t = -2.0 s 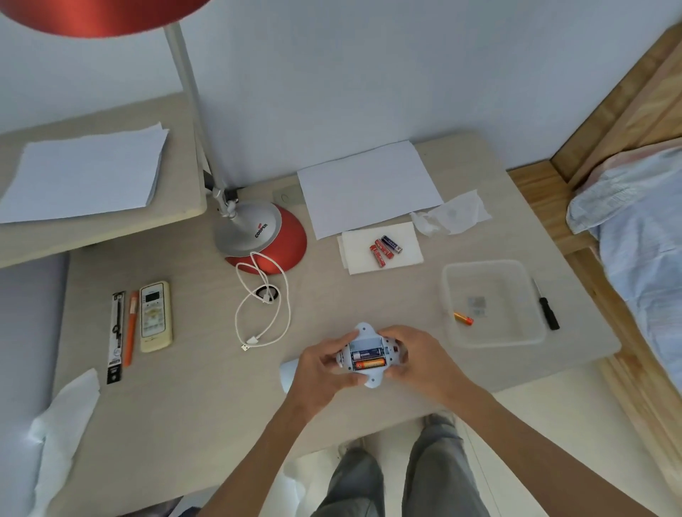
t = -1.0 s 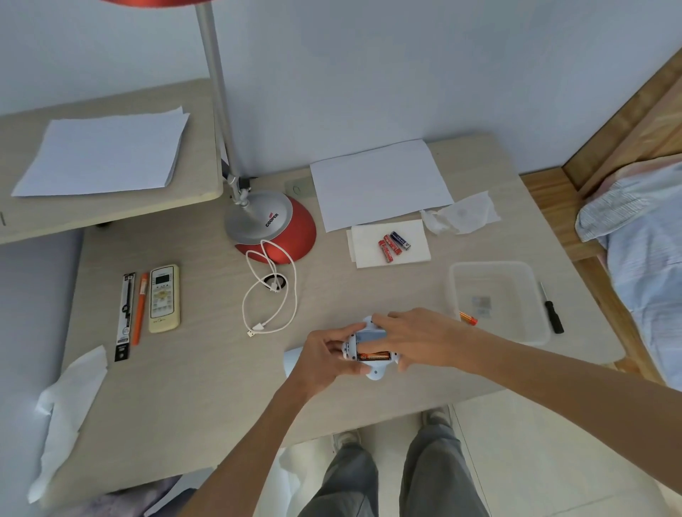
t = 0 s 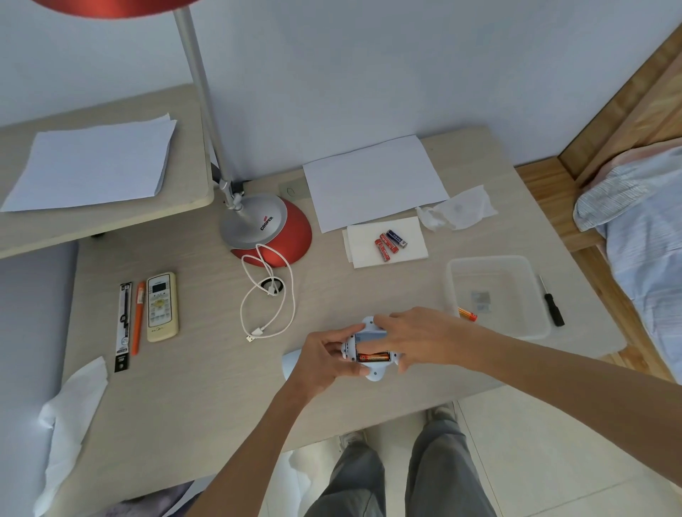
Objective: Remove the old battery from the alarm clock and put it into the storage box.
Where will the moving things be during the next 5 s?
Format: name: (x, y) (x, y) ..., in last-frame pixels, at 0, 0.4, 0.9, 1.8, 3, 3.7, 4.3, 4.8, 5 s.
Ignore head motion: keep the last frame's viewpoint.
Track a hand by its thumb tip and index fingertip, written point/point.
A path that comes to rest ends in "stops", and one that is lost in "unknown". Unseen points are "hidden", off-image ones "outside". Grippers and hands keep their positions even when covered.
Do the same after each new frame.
dark blue battery: hidden (380, 345) (371, 342) (481, 296) (486, 300) stops
left hand: (366, 373)/(362, 329) (368, 372)/(361, 330) (368, 372)/(361, 329) (366, 373)/(361, 331) (368, 371)/(363, 327) (360, 374)/(390, 345) (362, 372)/(387, 346) (364, 370)/(387, 347) (365, 365)/(383, 336)
right hand: (399, 360)/(360, 339) (385, 356)/(379, 335) (367, 342)/(369, 336) (483, 299)/(492, 310) (379, 362)/(381, 334) (378, 358)/(379, 328) stops

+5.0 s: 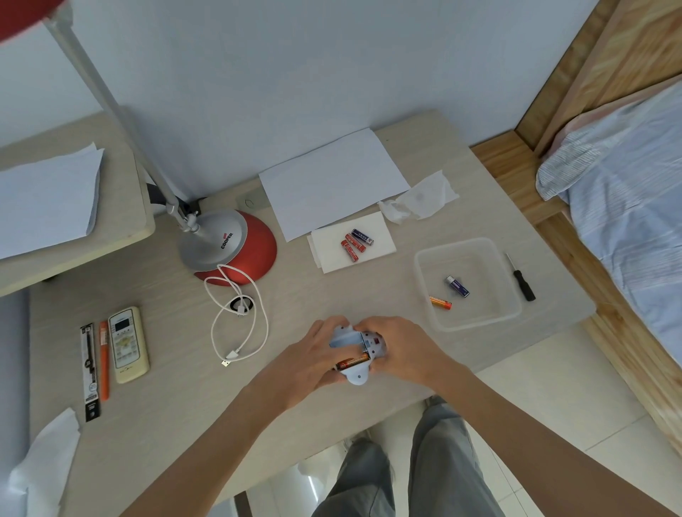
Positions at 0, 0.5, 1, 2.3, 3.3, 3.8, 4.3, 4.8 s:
orange battery: (353, 361) (354, 362) (353, 363) (354, 362) (358, 360) (356, 362) (368, 332) (469, 275)
left hand: (347, 371)/(360, 339) (359, 375)/(352, 335) (354, 374)/(364, 340) (357, 373)/(360, 334) (362, 367)/(339, 333) (362, 366)/(341, 329) (363, 369)/(342, 331) (361, 377)/(345, 334)
right hand: (360, 361)/(357, 330) (358, 362)/(356, 331) (358, 364)/(356, 333) (357, 364)/(356, 332) (360, 365)/(357, 346) (362, 362)/(365, 353) (376, 333)/(377, 331) (470, 282)/(467, 284)

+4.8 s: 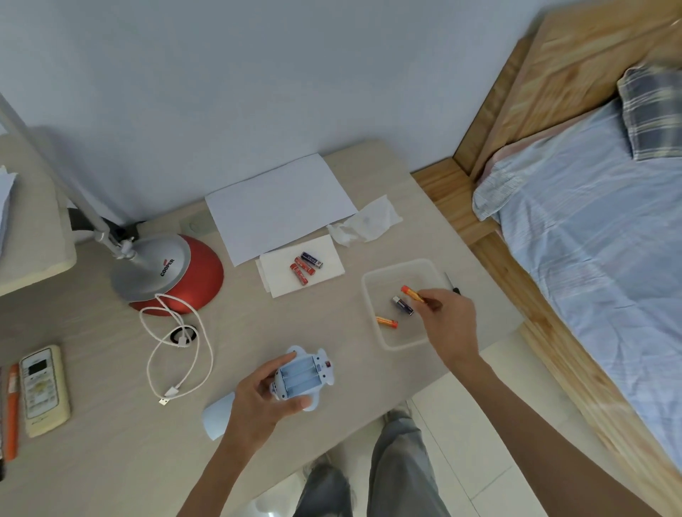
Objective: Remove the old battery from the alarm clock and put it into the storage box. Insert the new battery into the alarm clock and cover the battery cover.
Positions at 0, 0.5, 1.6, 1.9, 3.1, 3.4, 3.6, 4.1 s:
red battery: (298, 274) (298, 274) (298, 274) (298, 274) (293, 277) (272, 308) (267, 324) (290, 367)
left hand: (311, 404)/(295, 360) (311, 402)/(296, 359) (313, 399)/(294, 357) (313, 399)/(295, 355) (300, 284)/(285, 278) (278, 324)/(273, 299) (269, 343)/(268, 322) (291, 372)/(293, 360)
right hand: (413, 301)/(411, 303) (425, 304)/(422, 313) (320, 392)/(308, 347) (310, 385)/(313, 366) stops

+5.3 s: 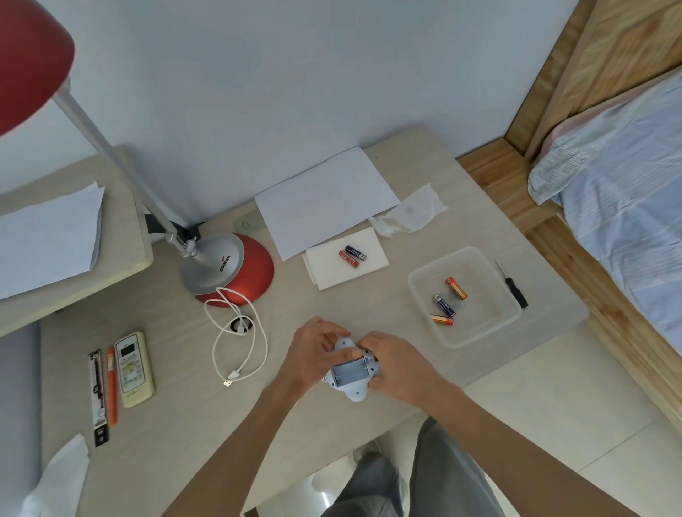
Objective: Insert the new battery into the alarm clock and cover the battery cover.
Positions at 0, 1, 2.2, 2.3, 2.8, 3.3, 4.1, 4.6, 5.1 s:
red battery: (348, 259) (348, 259) (333, 290) (327, 304) (326, 369) (348, 367) (353, 364) (350, 369) (348, 370)
left hand: (361, 353)/(350, 336) (348, 315)/(330, 298) (343, 305)/(332, 285) (329, 324)/(327, 295) (332, 365)/(338, 359) (343, 373)/(347, 361) (351, 375)/(353, 364) (351, 288)/(333, 271) (370, 258)/(349, 254)
right hand: (359, 376)/(360, 353) (360, 377)/(357, 348) (357, 374)/(356, 349) (357, 374)/(356, 348) (360, 376)/(355, 351) (355, 385)/(349, 349) (356, 381)/(352, 349) (356, 381)/(349, 345) (360, 379)/(351, 343)

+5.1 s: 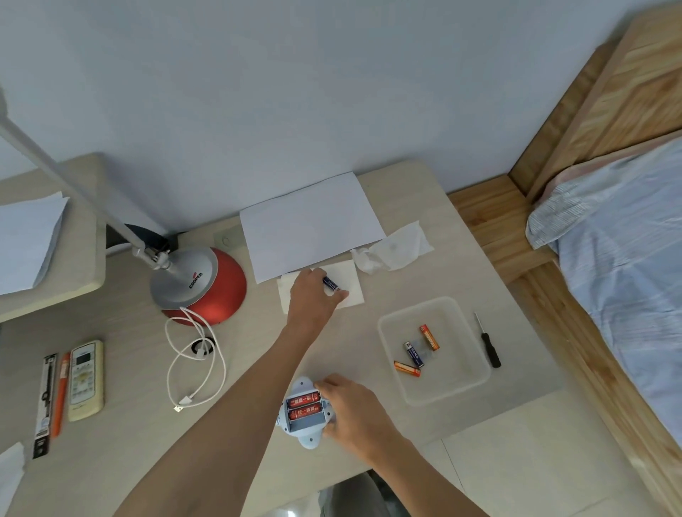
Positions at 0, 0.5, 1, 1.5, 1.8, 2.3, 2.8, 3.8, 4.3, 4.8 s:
dark blue battery: (330, 285) (312, 327) (291, 396) (290, 427) (302, 423) hidden hidden hidden (312, 421) (311, 421)
light blue battery cover: (219, 437) (219, 437) (219, 437) (219, 437) (219, 437) (219, 437) (219, 437) (219, 437) (219, 437) (236, 431)
left hand: (346, 290)/(327, 283) (310, 349)/(316, 318) (286, 402)/(295, 395) (293, 426)/(291, 428) (310, 422)/(306, 413) (325, 417)/(303, 384) (330, 416)/(302, 389) (322, 416)/(303, 394) (248, 457)/(229, 400) (243, 439)/(241, 404)

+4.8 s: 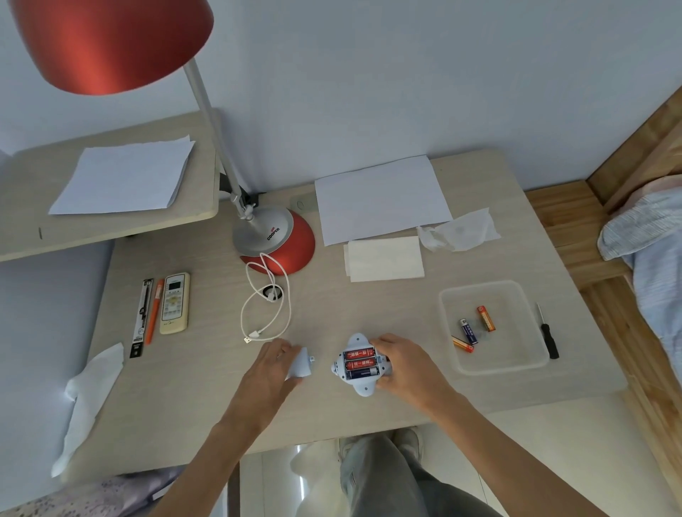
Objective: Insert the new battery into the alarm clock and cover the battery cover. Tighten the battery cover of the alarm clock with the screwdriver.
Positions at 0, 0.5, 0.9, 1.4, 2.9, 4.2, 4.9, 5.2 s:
light blue battery cover: (299, 364) (361, 359) (365, 361) (361, 361) (360, 364) (369, 365) (365, 370) (362, 370)
black-handled screwdriver: (548, 336) (548, 336) (548, 336) (548, 336) (548, 336) (547, 321) (423, 346) (410, 351)
left hand: (299, 377)/(301, 347) (367, 375)/(364, 339) (372, 381)/(368, 345) (367, 381)/(360, 344) (369, 386)/(359, 347) (373, 382)/(360, 344) stops
right hand: (371, 377)/(366, 348) (371, 378)/(367, 351) (369, 378)/(372, 358) (370, 378)/(370, 355) (369, 360)/(372, 362) (550, 330)/(551, 332) (418, 347)/(414, 347) (407, 352)/(401, 353)

